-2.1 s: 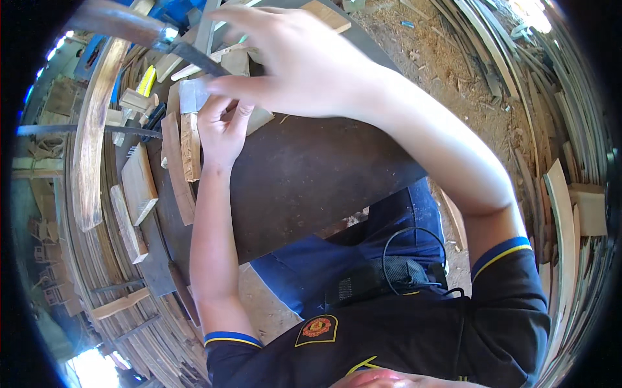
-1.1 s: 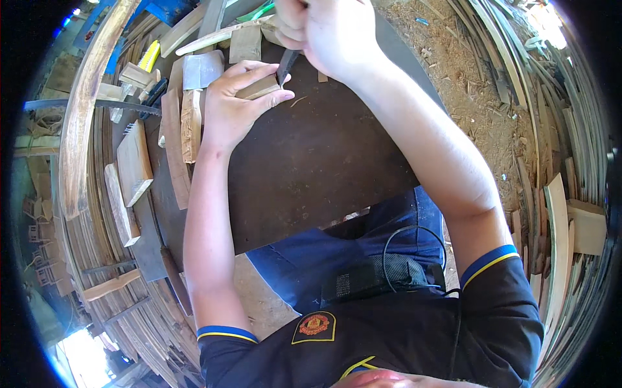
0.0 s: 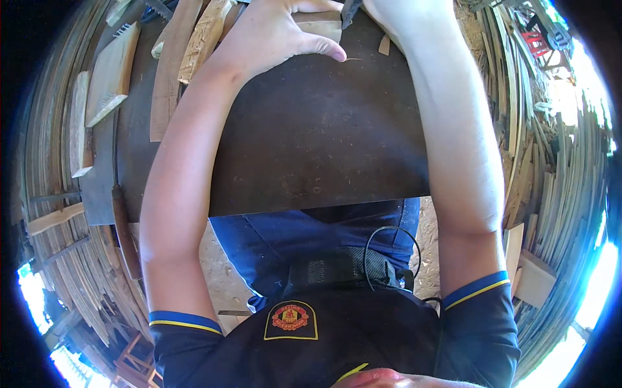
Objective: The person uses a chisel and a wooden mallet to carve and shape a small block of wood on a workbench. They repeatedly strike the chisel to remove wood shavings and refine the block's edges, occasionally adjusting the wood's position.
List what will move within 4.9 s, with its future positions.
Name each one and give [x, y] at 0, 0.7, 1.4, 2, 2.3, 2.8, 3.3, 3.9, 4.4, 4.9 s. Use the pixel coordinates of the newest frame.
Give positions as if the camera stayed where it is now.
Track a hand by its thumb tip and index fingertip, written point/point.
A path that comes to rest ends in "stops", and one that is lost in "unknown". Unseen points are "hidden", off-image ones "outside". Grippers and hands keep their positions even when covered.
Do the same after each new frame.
long chisel with brown wooden handle: [352, 8] outside [350, 35] stops
small wooden block: [319, 26] [302, 3] [306, 13] [309, 19] [319, 18] [310, 19] [282, 1] [282, 3] [296, 10] [248, 35]
thin wood sliver: hidden hidden hidden hidden hidden hidden [350, 4] [353, 3] outside outside
left hand: [337, 52]/[344, 12] [327, 28]/outside [332, 22]/outside [321, 25]/[302, 5] [327, 27]/outside [324, 31]/[325, 5] [311, 13]/outside [313, 18]/outside outside [250, 15]/[251, 13]
right hand: outside outside [331, 15]/[335, 5] [333, 11]/[325, 13] [335, 12]/[334, 18] [333, 13]/[330, 21] outside/[345, 4] outside/[330, 10] outside outside

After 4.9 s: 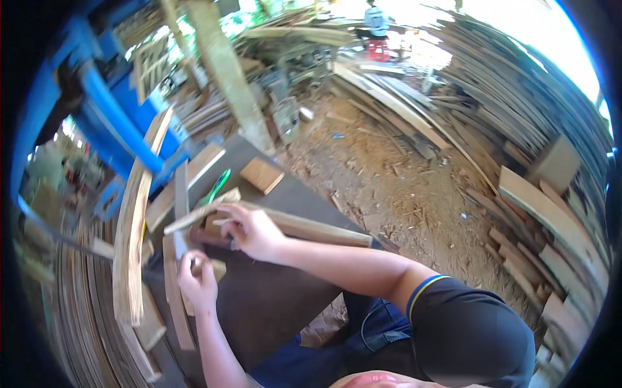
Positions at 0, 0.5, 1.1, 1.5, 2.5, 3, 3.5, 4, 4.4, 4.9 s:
long chisel with brown wooden handle: [248, 247] [241, 245] [242, 210] [257, 191] [254, 210] [263, 206] [249, 198] [239, 210] [250, 192] [243, 212]
small wooden block: [211, 271] [226, 265] [235, 254] [237, 253] [241, 257] [246, 250] [243, 253] [252, 244] [250, 250] [250, 249]
thin wood sliver: [223, 222] hidden hidden hidden [246, 229] stops
left hand: [204, 260]/[204, 258] [217, 253]/[217, 251] [246, 248]/[235, 238] [257, 256]/[243, 242] [263, 267]/[247, 240] [255, 259]/[245, 232] [250, 262]/[243, 235] [255, 260]/[247, 232] stops
right hand: [230, 225]/[220, 207] [247, 256]/[242, 235] [237, 212]/[235, 203] [257, 181]/[250, 179] [252, 194]/[250, 210] [260, 192]/[257, 205] [249, 186]/[247, 194] [241, 194]/[248, 205] [256, 172]/[255, 191] [239, 196]/[245, 206]

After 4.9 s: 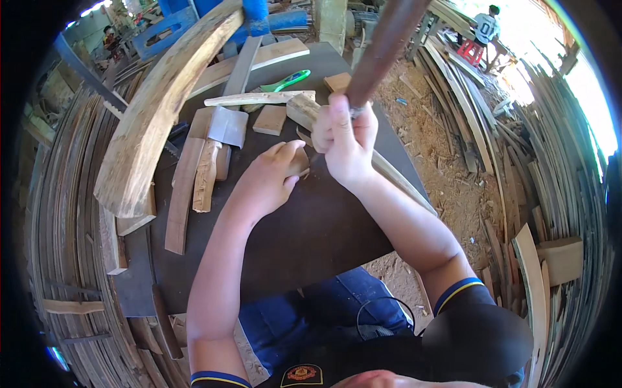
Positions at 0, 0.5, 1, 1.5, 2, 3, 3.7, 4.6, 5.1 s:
long chisel with brown wooden handle: [350, 114] [385, 98] [391, 102] [389, 107] [365, 105] [380, 106] [347, 117] [384, 114] [361, 99]
right hand: [348, 94]/[341, 109] [372, 85]/[359, 97] [404, 84]/[378, 103] [388, 88]/[368, 108] [366, 87]/[354, 113] [377, 83]/[360, 106] [335, 94]/[324, 110] [410, 78]/[381, 103] [375, 66]/[357, 96]

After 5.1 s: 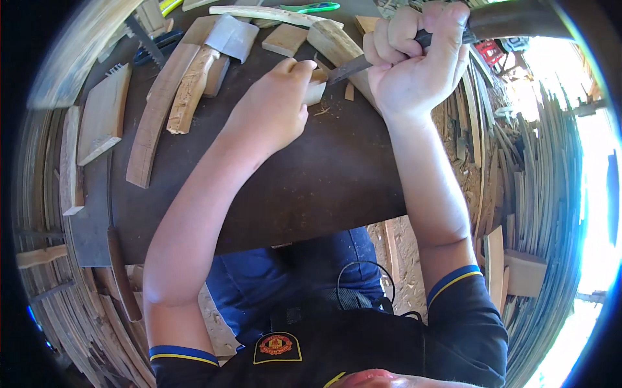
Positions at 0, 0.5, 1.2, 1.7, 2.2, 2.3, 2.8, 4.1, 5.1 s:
long chisel with brown wooden handle: [432, 39] [410, 38] [331, 76] [359, 58] [362, 52] [356, 62] [383, 50] [353, 63] [417, 37]
small wooden block: [313, 87] [297, 83] [283, 85] [280, 89] [277, 86] [277, 86] [279, 87] [289, 88] [293, 86]
left hand: [299, 101]/[309, 64] [288, 95]/[304, 61] [276, 98]/[299, 67] [275, 102]/[302, 66] [274, 99]/[295, 63] [274, 100]/[292, 65] [283, 100]/[290, 63] [286, 102]/[296, 67] [286, 100]/[299, 65]
right hand: [464, 14]/[427, 35] [439, 3]/[404, 31] [415, 2]/[386, 30] [421, 7]/[404, 17] outside outside/[393, 1] [467, 6]/[445, 19] outside/[402, 31] [457, 12]/[439, 35]

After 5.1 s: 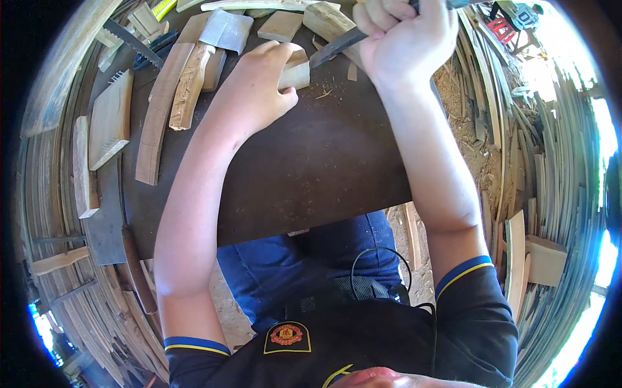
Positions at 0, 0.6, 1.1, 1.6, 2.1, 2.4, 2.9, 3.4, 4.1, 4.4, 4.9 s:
long chisel with brown wooden handle: [413, 8] [347, 36] [364, 29] [348, 38] [410, 10] [385, 9] [446, 8] [390, 9] [338, 37] [339, 41] [347, 36]
small wooden block: [294, 71] [293, 69] [294, 70] [296, 68] [298, 68] [296, 68] [303, 65] [306, 65] [293, 69] stops
right hand: outside/[436, 4] outside/[420, 9] outside/[443, 9] outside outside/[427, 16] outside/[409, 6] outside/[436, 11] outside outside/[412, 1] outside outside/[406, 4]

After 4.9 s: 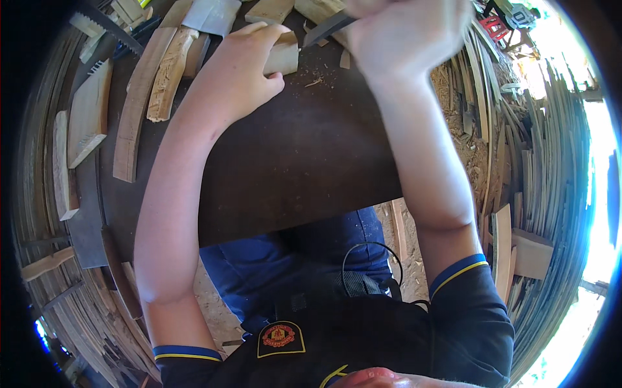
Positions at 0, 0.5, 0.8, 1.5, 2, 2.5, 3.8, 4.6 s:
long chisel with brown wooden handle: [345, 18] [339, 20] [360, 10] outside [315, 47] outside outside outside
right hand: outside outside outside outside outside outside outside/[438, 6] outside/[425, 2]

